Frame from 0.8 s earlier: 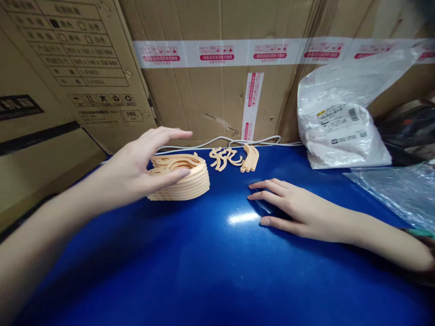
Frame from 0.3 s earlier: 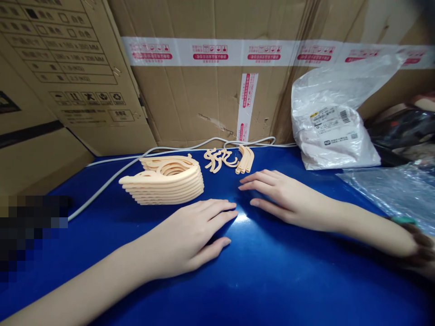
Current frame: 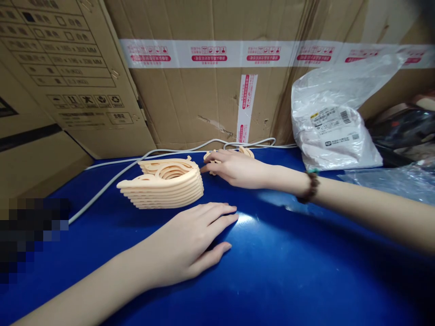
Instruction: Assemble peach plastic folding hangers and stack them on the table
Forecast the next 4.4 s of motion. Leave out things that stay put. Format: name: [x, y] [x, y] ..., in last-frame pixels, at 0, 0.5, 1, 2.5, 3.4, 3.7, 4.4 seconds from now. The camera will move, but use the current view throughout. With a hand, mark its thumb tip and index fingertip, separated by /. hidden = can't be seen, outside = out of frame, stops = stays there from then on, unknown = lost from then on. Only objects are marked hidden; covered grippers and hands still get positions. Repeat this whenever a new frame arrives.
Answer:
peach plastic hanger arm: hidden hidden [196, 159] [227, 236] [249, 244] [250, 245] [252, 248]
peach plastic hanger hook: hidden hidden hidden hidden [224, 161] [224, 144] [259, 184]
left hand: [228, 246]/[241, 221] [228, 244]/[241, 219] [227, 244]/[241, 221] [224, 239]/[232, 219] [223, 241]/[233, 218] [223, 241]/[236, 233] [223, 239]/[236, 233]
right hand: [217, 170]/[200, 172] [201, 170]/[196, 170] [196, 161]/[201, 160] [233, 244]/[238, 256] [225, 163]/[228, 163] [228, 151]/[230, 154] [247, 182]/[253, 180]

